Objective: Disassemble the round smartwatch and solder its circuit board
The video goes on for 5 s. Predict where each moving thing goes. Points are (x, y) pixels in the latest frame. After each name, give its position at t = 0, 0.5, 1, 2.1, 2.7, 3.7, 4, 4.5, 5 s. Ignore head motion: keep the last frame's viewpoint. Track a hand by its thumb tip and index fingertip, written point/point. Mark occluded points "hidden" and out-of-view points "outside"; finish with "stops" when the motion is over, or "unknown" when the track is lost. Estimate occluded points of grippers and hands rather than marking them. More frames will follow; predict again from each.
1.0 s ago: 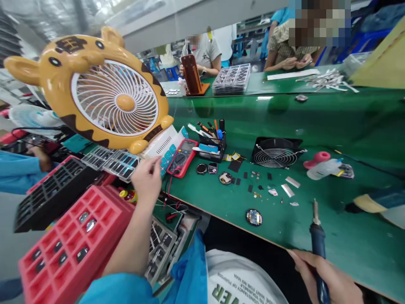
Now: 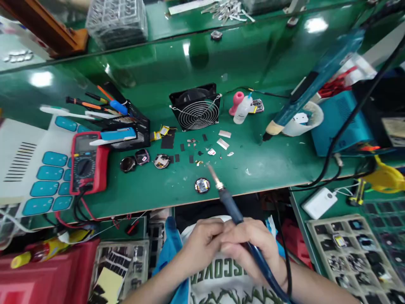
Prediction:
dark blue soldering iron: (237, 218) (253, 212) (223, 182) hidden (257, 202) (260, 205) (253, 203) (256, 205) (258, 206)
thin solder wire: hidden hidden (189, 191) (194, 196) (151, 193) (154, 195) (154, 194) (153, 192) (153, 190)
left hand: (228, 229)/(230, 240) (211, 222)/(219, 214) (185, 190)/(186, 193) (190, 193)/(191, 199) (197, 190)/(200, 194) stops
right hand: (227, 239)/(222, 238) (238, 229)/(232, 228) (212, 196)/(211, 194) unknown

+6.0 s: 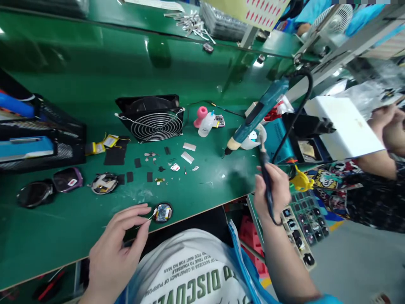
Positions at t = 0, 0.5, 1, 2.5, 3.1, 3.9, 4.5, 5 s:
dark blue soldering iron: (266, 176) (262, 178) (268, 182) hidden (226, 231) (222, 231) (225, 231) (227, 231)
thin solder wire: (151, 219) hidden hidden (91, 251) (90, 256) (93, 252) (95, 249) (97, 248)
right hand: (260, 179)/(265, 169) (257, 177)/(257, 165) (256, 177)/(260, 165) unknown

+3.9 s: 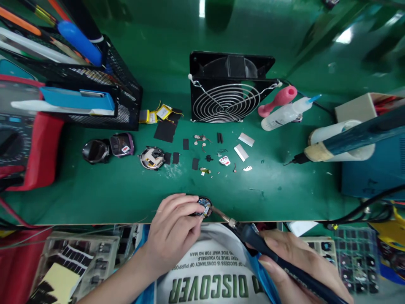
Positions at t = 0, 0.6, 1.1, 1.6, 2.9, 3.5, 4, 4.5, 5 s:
dark blue soldering iron: (278, 260) (281, 261) (287, 265) (294, 264) hidden (401, 251) outside hidden hidden
thin solder wire: (136, 221) (138, 219) (140, 218) (139, 218) (135, 205) (135, 176) stops
left hand: (197, 215)/(200, 225) (198, 214)/(202, 223) (198, 214)/(202, 222) (199, 213)/(203, 219) (197, 213)/(202, 222) (178, 215)/(178, 205) (203, 213)/(207, 202) (204, 211)/(211, 198) (182, 227)/(188, 210)
right hand: (259, 256)/(256, 243) (260, 256)/(256, 243) (256, 257)/(253, 243) (266, 260)/(262, 244) unknown

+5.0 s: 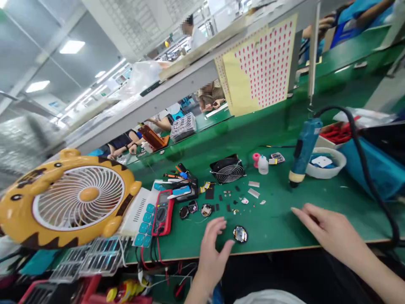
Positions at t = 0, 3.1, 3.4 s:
left hand: (227, 238)/(226, 224) (167, 173)/(167, 178) (165, 175)/(165, 178)
right hand: (296, 213)/(313, 230) (292, 208)/(300, 222) (292, 208)/(300, 222)

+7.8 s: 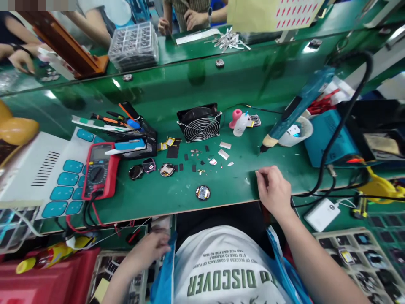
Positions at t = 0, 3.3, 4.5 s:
right hand: (259, 173)/(257, 175) (256, 175)/(255, 177) (248, 180)/(254, 184)

